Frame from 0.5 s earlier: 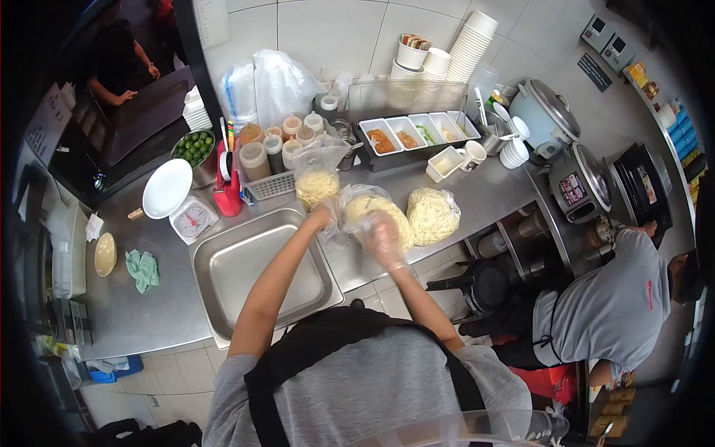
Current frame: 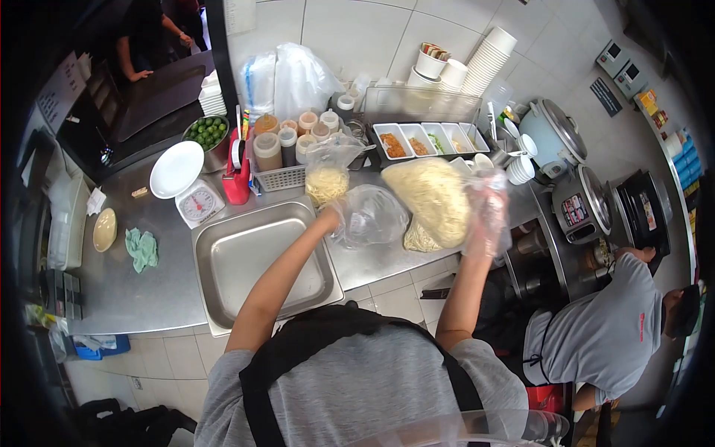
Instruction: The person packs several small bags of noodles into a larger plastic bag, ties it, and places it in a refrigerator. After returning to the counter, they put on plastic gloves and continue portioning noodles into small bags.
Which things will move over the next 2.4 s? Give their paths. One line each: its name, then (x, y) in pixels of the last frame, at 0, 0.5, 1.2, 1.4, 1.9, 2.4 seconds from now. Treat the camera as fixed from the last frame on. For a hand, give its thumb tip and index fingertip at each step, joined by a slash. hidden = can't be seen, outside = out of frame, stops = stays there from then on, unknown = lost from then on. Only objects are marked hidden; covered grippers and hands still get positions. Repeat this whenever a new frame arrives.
large clear bag of yellow noodles: (431, 198) (335, 232) (247, 269) stops
left hand: (341, 217)/(343, 209) (212, 197)/(226, 174) (187, 239)/(192, 221) (179, 235)/(183, 214) (256, 247)/(260, 242) (204, 250)/(212, 245)
right hand: (481, 189)/(490, 175) (376, 202)/(374, 187) (225, 275)/(223, 248) (216, 307)/(201, 279) (227, 189)/(267, 148) (260, 182)/(277, 146)

